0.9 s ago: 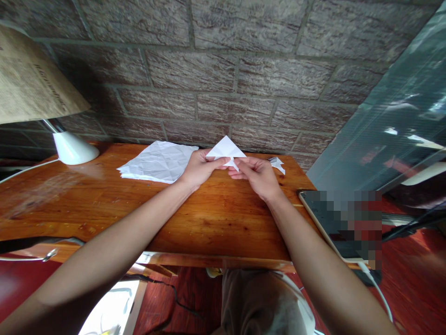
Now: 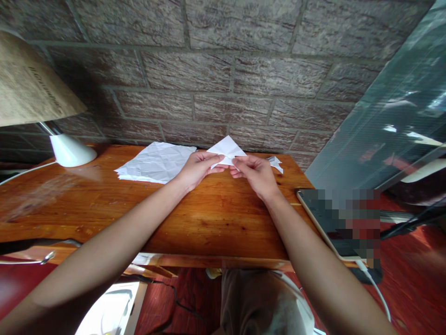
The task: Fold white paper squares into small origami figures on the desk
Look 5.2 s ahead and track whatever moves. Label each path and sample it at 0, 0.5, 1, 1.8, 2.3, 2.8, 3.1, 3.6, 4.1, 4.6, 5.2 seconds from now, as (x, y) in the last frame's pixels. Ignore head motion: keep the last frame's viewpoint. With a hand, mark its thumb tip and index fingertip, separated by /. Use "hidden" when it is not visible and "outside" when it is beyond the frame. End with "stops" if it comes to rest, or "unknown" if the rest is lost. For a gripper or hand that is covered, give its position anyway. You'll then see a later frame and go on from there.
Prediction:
left hand: (228, 157)/(227, 159) (229, 160)/(226, 160) (231, 160)/(228, 164) (230, 159)/(229, 165) (233, 163)/(229, 172) (234, 165)/(227, 176) (233, 164)/(232, 174) (232, 165)/(232, 169) (233, 167)/(231, 168) (233, 164)/(230, 163) (231, 166)/(228, 160)
right hand: (230, 160)/(232, 160) (226, 165)/(226, 161) (230, 161)/(228, 165) (230, 160)/(230, 162) (228, 162)/(230, 165) (230, 160)/(231, 166) (231, 161)/(232, 166) (231, 164)/(231, 169) (230, 167)/(230, 172) (231, 163)/(231, 166) (232, 163)/(231, 165)

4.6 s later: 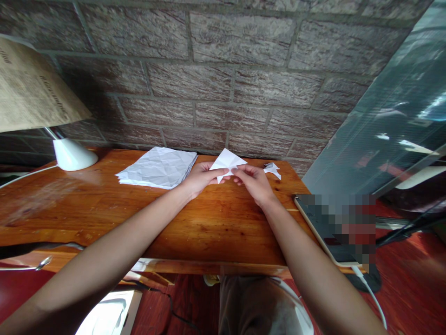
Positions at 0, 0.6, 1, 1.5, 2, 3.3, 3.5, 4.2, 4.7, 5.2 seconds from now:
left hand: (232, 170)/(230, 169) (230, 172)/(228, 166) (230, 170)/(227, 165) (229, 167)/(225, 161) (228, 167)/(225, 163) (229, 166)/(228, 166) (229, 168)/(229, 165) (230, 173)/(228, 165) (231, 177)/(229, 168) (231, 176)/(230, 173)

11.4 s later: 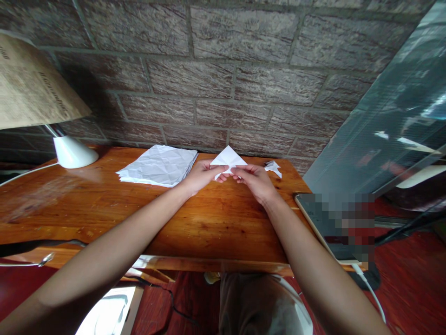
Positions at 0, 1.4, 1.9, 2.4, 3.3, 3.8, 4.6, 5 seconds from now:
white folded origami paper: (229, 161) (228, 159) (221, 158) (225, 164) (230, 165) (236, 169) (223, 176) (226, 175)
left hand: (232, 167)/(229, 171) (232, 167)/(231, 164) (224, 158)/(222, 158) (228, 164)/(227, 161) (230, 167)/(230, 153) (229, 167)/(232, 163) (227, 162)/(223, 163) (229, 164)/(226, 166)
right hand: (230, 170)/(230, 170) (228, 172)/(230, 169) (235, 155)/(236, 150) (238, 164)/(233, 159) (235, 162)/(234, 163) (235, 161)/(237, 158) (225, 168)/(227, 164) (227, 166)/(228, 162)

